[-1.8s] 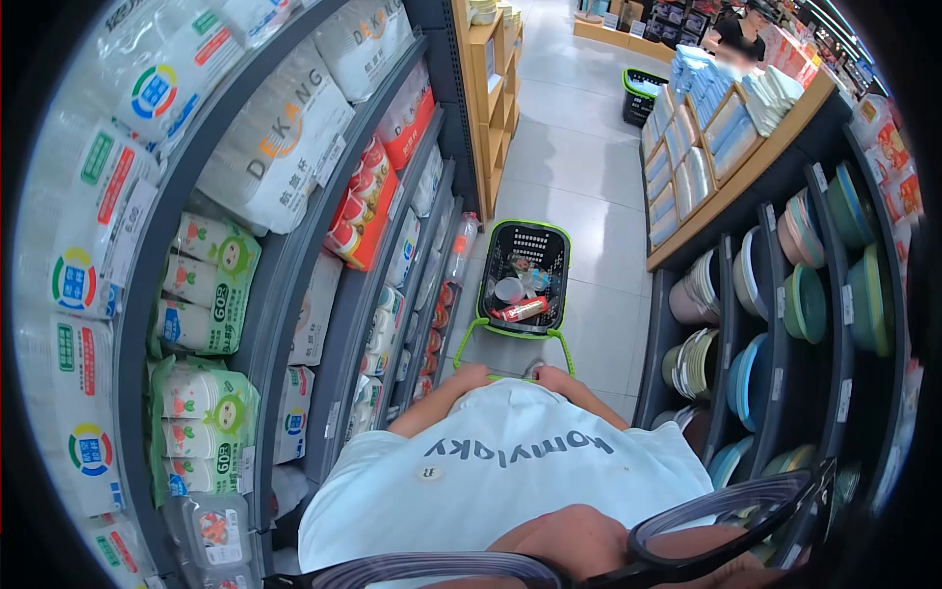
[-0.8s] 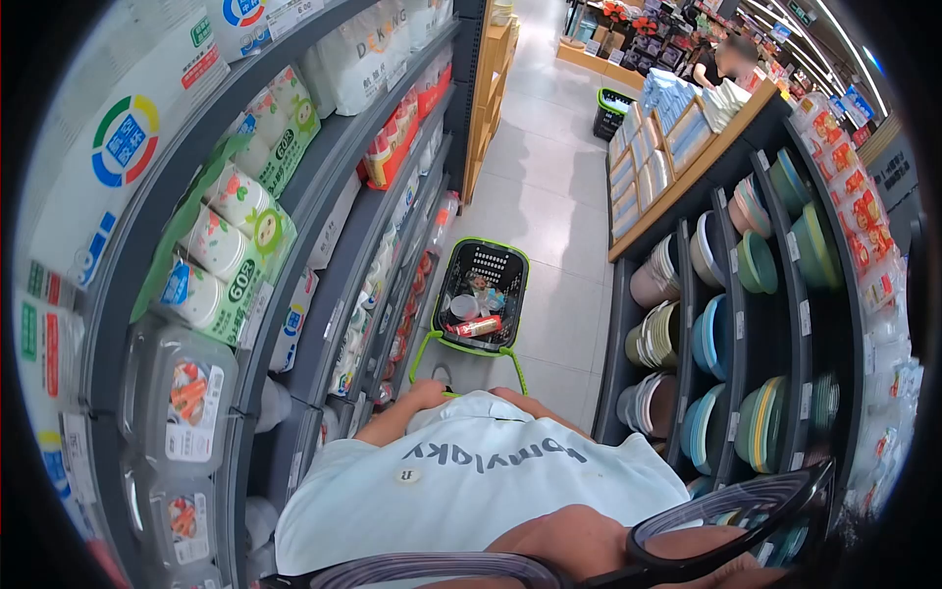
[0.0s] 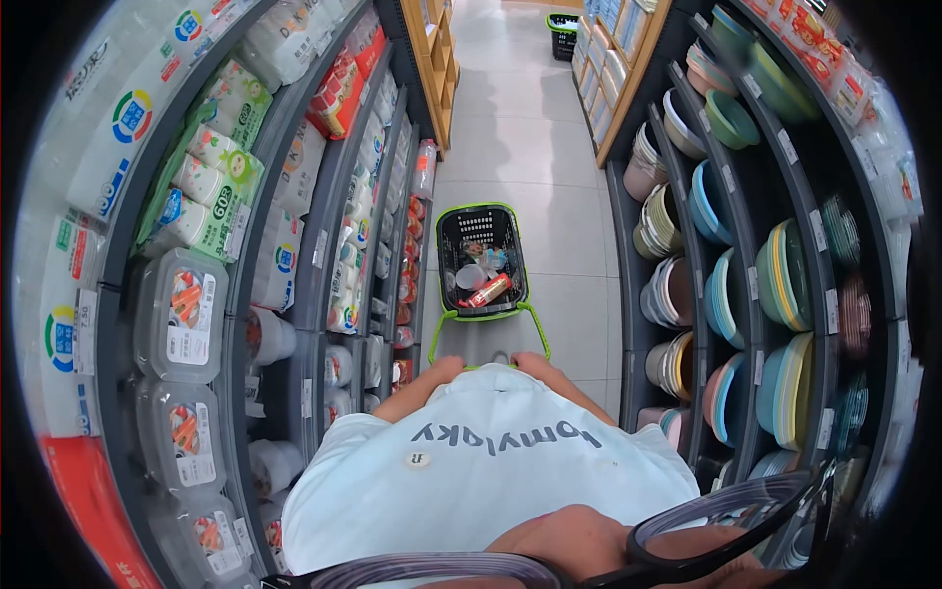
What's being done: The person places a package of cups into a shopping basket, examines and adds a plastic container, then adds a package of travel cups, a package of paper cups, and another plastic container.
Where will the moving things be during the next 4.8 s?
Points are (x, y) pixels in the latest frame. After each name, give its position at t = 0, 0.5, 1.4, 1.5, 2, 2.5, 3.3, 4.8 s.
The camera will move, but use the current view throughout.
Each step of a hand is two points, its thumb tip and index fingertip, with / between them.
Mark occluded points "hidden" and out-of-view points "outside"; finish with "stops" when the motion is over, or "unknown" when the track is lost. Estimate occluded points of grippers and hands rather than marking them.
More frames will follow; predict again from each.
black shopping basket with green handle: (480, 262) (445, 348) (429, 493) (438, 496) (422, 537) outside stops
clear plastic food container pack: (275, 535) (275, 535) (275, 535) (275, 535) (275, 535) (275, 535) (275, 535) (344, 573)
left hand: (474, 373)/(462, 372) (448, 424)/(436, 419) (456, 525)/(446, 517) (464, 529)/(452, 522) (455, 544)/(445, 538) (388, 537)/(370, 528) (319, 575)/(295, 569) (310, 567)/(322, 558)
right hand: (509, 371)/(515, 367) (483, 420)/(487, 415) (487, 520)/(493, 513) (494, 523)/(501, 516) (482, 535)/(494, 531) (375, 518)/(374, 502) (274, 527)/(275, 522) outside/(379, 582)

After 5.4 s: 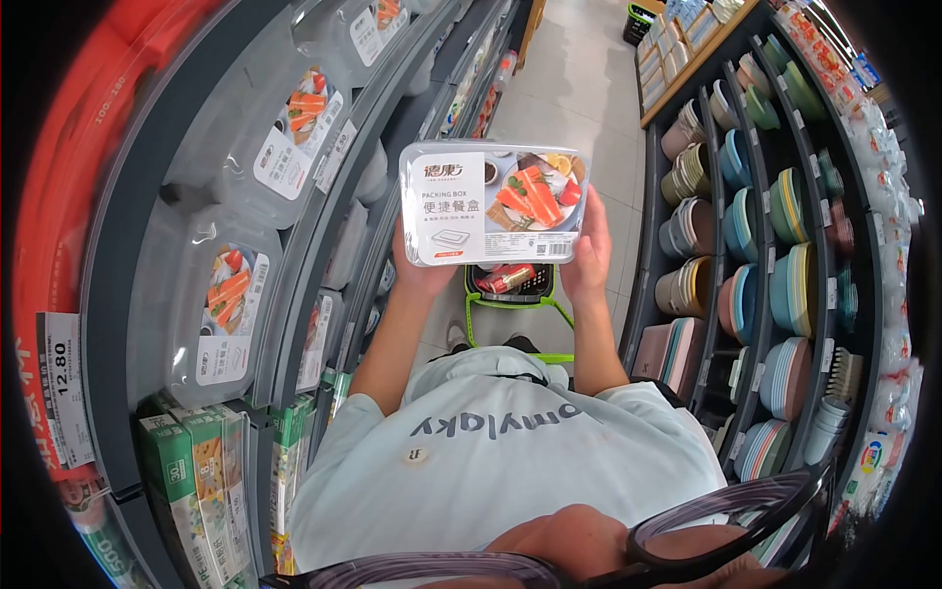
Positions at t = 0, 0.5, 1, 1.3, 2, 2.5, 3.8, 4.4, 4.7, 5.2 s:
black shopping basket with green handle: (509, 280) (509, 280) (509, 280) (509, 280) (509, 280) (509, 280) (584, 139) (616, 134) (592, 102) (538, 47)
clear plastic food container pack: (495, 203) (505, 204) (513, 210) (504, 253) (500, 315) (516, 273) (522, 146) stops
left hand: (399, 209)/(436, 187) (407, 206)/(448, 184) (442, 206)/(472, 206) (453, 254)/(469, 257) (525, 347)/(525, 347) (533, 334)/(529, 336) (529, 308)/(510, 308) (530, 275)/(516, 273) (514, 246)/(503, 244) (489, 189)/(469, 190)
right hand: (584, 239)/(581, 178) (589, 241)/(551, 194) (566, 241)/(527, 221) (540, 269)/(516, 265) (509, 316)/(526, 308) (536, 256)/(532, 267) (550, 301)/(555, 304) (566, 289)/(564, 289) (556, 265)/(554, 267) (519, 210)/(519, 213)

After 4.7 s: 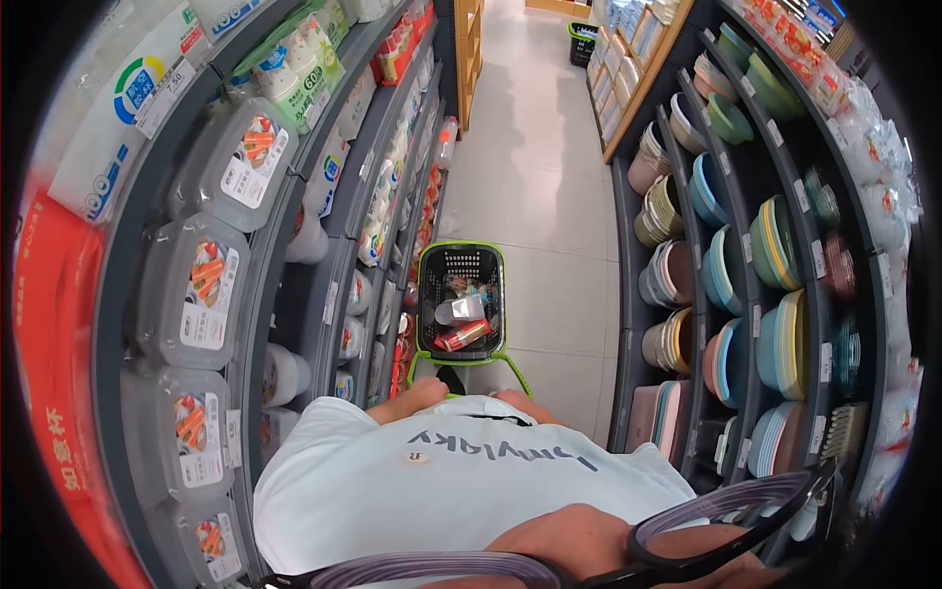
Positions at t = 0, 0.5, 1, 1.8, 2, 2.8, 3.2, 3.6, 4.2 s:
black shopping basket with green handle: (461, 302) (432, 267) (425, 245) (474, 173) (486, 165) (485, 121) (470, 94) (468, 71) (489, 56)
left hand: (448, 401)/(439, 397) (411, 351)/(395, 350) (415, 323)/(399, 320) (468, 266)/(449, 268) (484, 258)/(464, 263) (481, 218)/(462, 222) (467, 173)/(450, 178) (465, 160)/(446, 166) (483, 139)/(468, 149)
right hand: (496, 408)/(497, 406) (452, 355)/(455, 354) (442, 326)/(460, 329) (505, 266)/(507, 268) (522, 261)/(522, 262) (516, 219)/(518, 222) (498, 187)/(501, 190) (480, 158)/(497, 170) (515, 139)/(516, 143)

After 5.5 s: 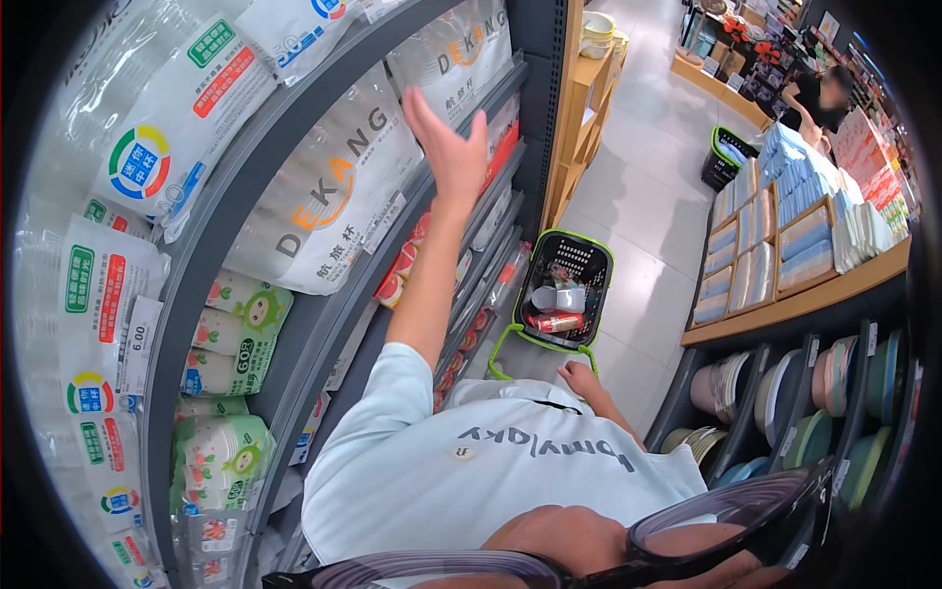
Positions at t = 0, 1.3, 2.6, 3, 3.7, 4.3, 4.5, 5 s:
black shopping basket with green handle: (564, 290) (571, 322) stops
white DEKANG travel cup package: (455, 62) (521, 57) (647, 210) (603, 231) (586, 211) (609, 210) (616, 204) (606, 219)
left hand: (484, 117)/(423, 90) (491, 102)/(459, 68) (601, 277)/(577, 212) (550, 237)/(587, 234) (490, 227)/(533, 209) (498, 199)/(537, 197) (510, 203)/(528, 192) (522, 219)/(531, 203)
right hand: (558, 369)/(567, 374) (592, 316)/(597, 312) (678, 295)/(710, 286) (576, 313)/(569, 301) (700, 284)/(709, 258) (693, 298)/(692, 263) (701, 296)/(698, 261) (694, 293)/(685, 265)

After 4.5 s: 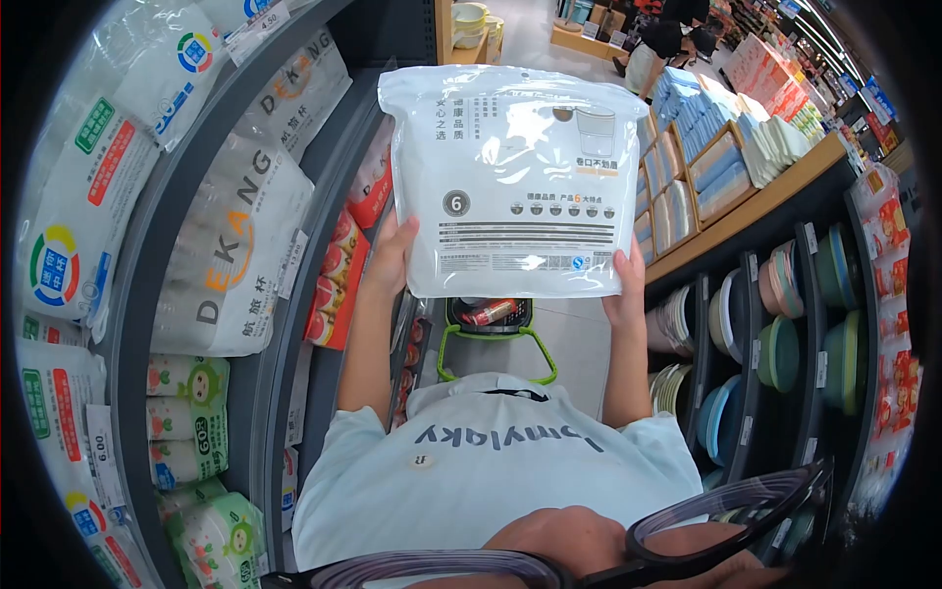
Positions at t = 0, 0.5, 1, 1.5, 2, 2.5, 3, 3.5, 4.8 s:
black shopping basket with green handle: (489, 312) (489, 312) (489, 312) (489, 312) (513, 202) (514, 209) (527, 221) (478, 303) (518, 461)
white DEKANG travel cup package: (515, 184) (509, 201) (514, 283) (524, 316) (514, 302) (493, 267) (464, 448) stops
left hand: (407, 211)/(422, 196) (422, 224)/(428, 206) (450, 259)/(462, 262) (474, 307)/(486, 317) (473, 355)/(457, 368) (476, 355)/(462, 368) (475, 351)/(458, 363) (460, 414)/(448, 406) (476, 508)/(462, 500)
right hand: (620, 248)/(609, 217) (613, 247)/(597, 224) (575, 277)/(563, 271) (554, 301)/(549, 301) (529, 282)/(543, 299) (503, 257)/(502, 263) (505, 351)/(514, 357) (477, 408)/(493, 413) (516, 510)/(519, 504)

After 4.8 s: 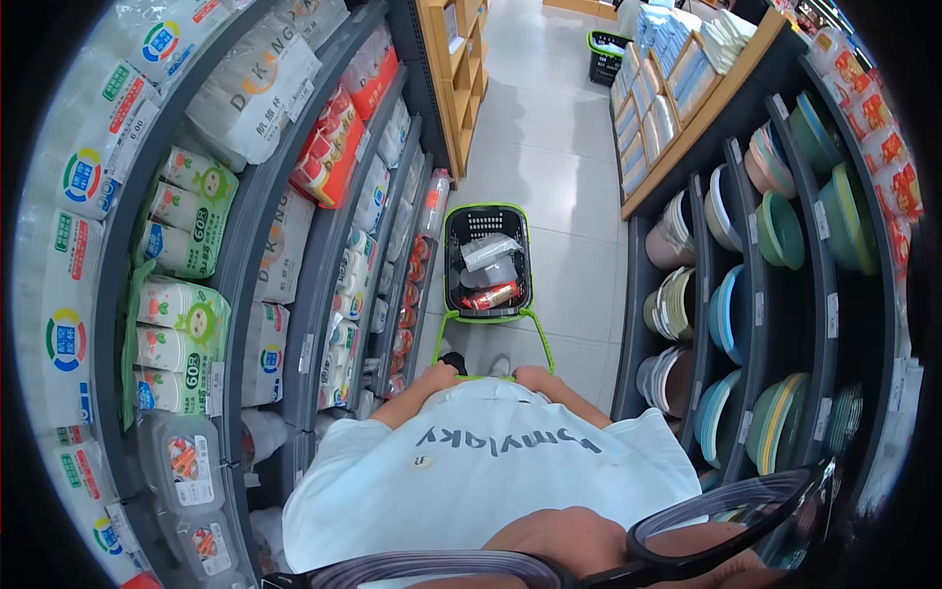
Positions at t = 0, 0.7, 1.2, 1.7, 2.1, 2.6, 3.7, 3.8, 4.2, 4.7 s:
black shopping basket with green handle: (487, 262) (463, 322) (435, 374) (412, 430) (414, 448) (390, 484) outside stops
green package of paper cups: (180, 346) (180, 346) (180, 346) (180, 346) (180, 346) (180, 346) (276, 380) (348, 412) (430, 480) (376, 466)
left hand: (466, 381)/(453, 377) (439, 400)/(432, 394) (424, 448)/(412, 439) (413, 486)/(398, 474) (425, 503)/(413, 493) (421, 494)/(416, 488) (307, 489)/(303, 459) (286, 496)/(303, 467) (327, 553)/(343, 516) (295, 562)/(279, 505)
right hand: (510, 385)/(515, 382) (493, 404)/(495, 401) (462, 456)/(472, 449) (448, 482)/(460, 474) (457, 496)/(470, 492) (334, 461)/(342, 441) (252, 524)/(255, 511) (347, 543)/(347, 525) (495, 564)/(512, 517) outside/(435, 554)

